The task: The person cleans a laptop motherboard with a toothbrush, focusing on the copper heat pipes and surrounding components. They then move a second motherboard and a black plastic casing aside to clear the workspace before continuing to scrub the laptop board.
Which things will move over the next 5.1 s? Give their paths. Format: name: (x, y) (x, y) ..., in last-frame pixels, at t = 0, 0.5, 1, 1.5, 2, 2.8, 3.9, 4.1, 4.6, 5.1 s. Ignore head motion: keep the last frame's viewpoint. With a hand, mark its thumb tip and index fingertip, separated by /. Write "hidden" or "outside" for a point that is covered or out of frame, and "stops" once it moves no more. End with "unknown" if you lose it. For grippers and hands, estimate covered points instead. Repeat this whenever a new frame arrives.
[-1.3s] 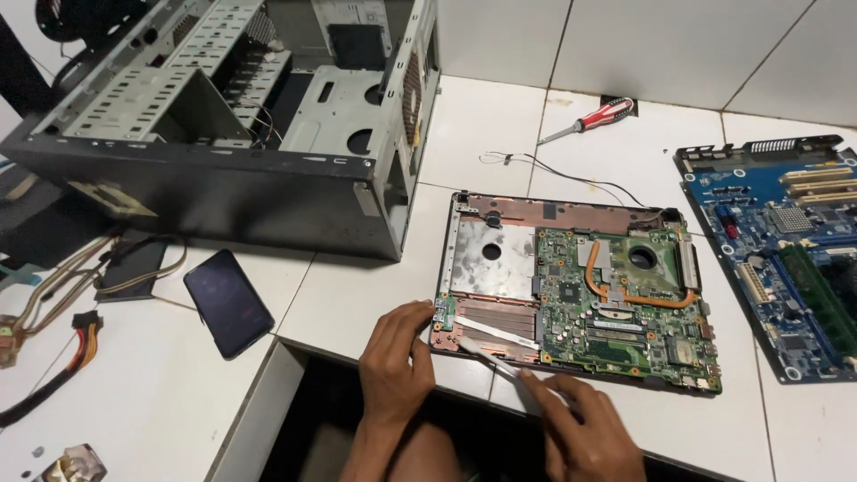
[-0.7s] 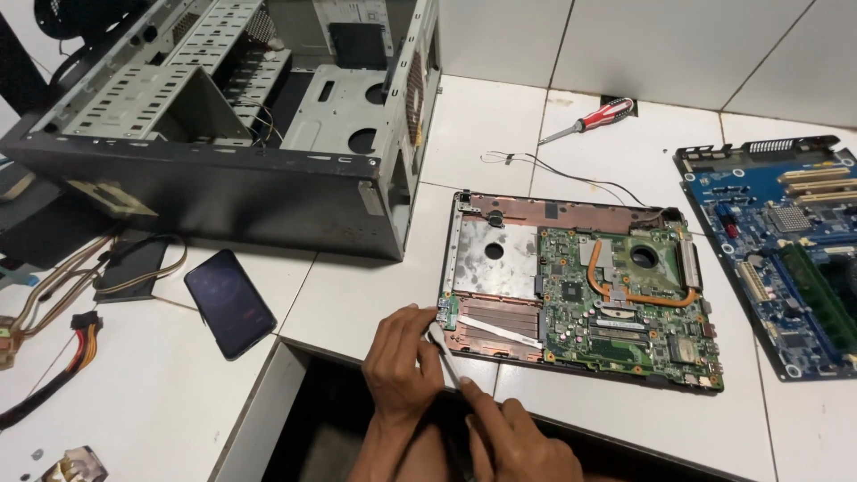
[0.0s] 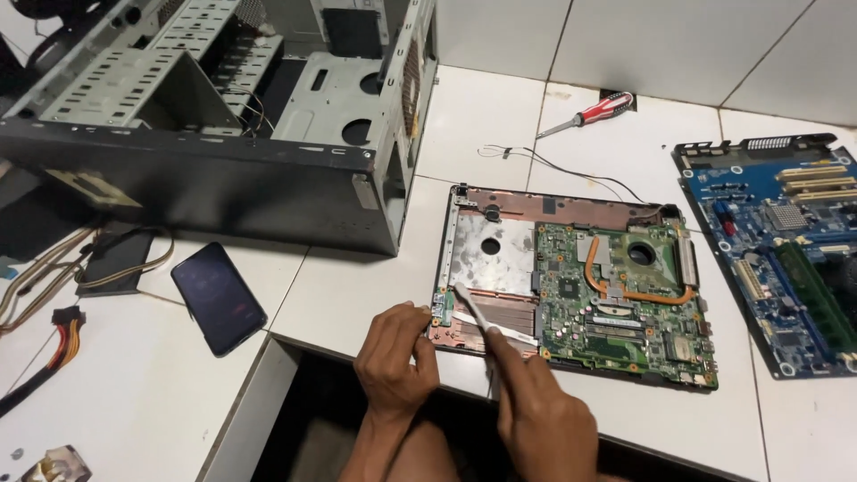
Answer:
white and purple toothbrush: (487, 331) (616, 402) (565, 375) (558, 373) (559, 316) (560, 272) (615, 406) (687, 411) (604, 394) (561, 389)
left hand: (410, 336)/(433, 320) (447, 330)/(441, 309) (482, 350)/(472, 304) (483, 349)/(471, 303) (481, 350)/(470, 305) (479, 356)/(466, 307) (478, 353)/(467, 305) (487, 352)/(474, 305) (539, 365)/(535, 327) (541, 365)/(537, 324)
right hand: (497, 391)/(489, 342) (652, 449)/(633, 397) (570, 431)/(573, 376) (557, 422)/(564, 369) (559, 370)/(563, 322) (560, 313)/(562, 271) (637, 460)/(629, 398) (706, 477)/(697, 420) (619, 439)/(616, 407) (569, 440)/(568, 400)

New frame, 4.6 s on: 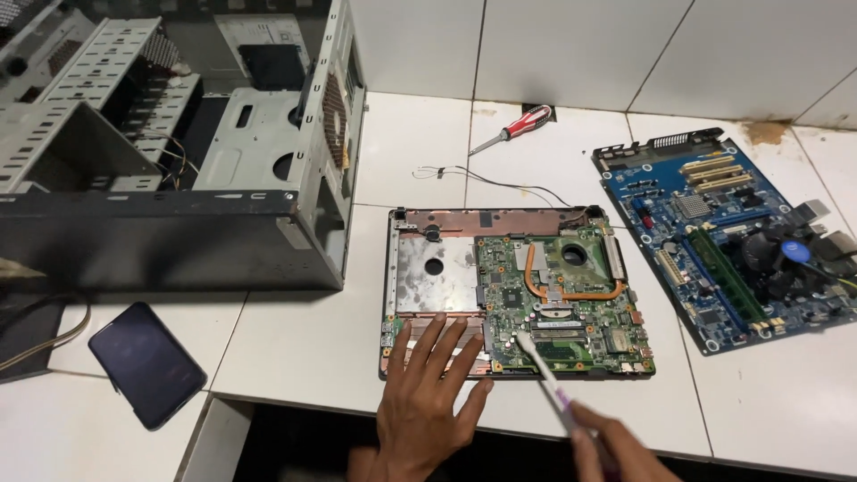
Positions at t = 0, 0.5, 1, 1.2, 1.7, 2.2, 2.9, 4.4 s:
white and purple toothbrush: (557, 392) (518, 394) (535, 392) (561, 382) (555, 366) (570, 374) (565, 391) (613, 379)
right hand: (576, 435)/(569, 403) (532, 444)/(526, 404) (553, 436)/(536, 407) (569, 440)/(566, 380) (570, 406)/(551, 382) (587, 413)/(572, 387) (609, 422)/(582, 391) (636, 415)/(624, 385)

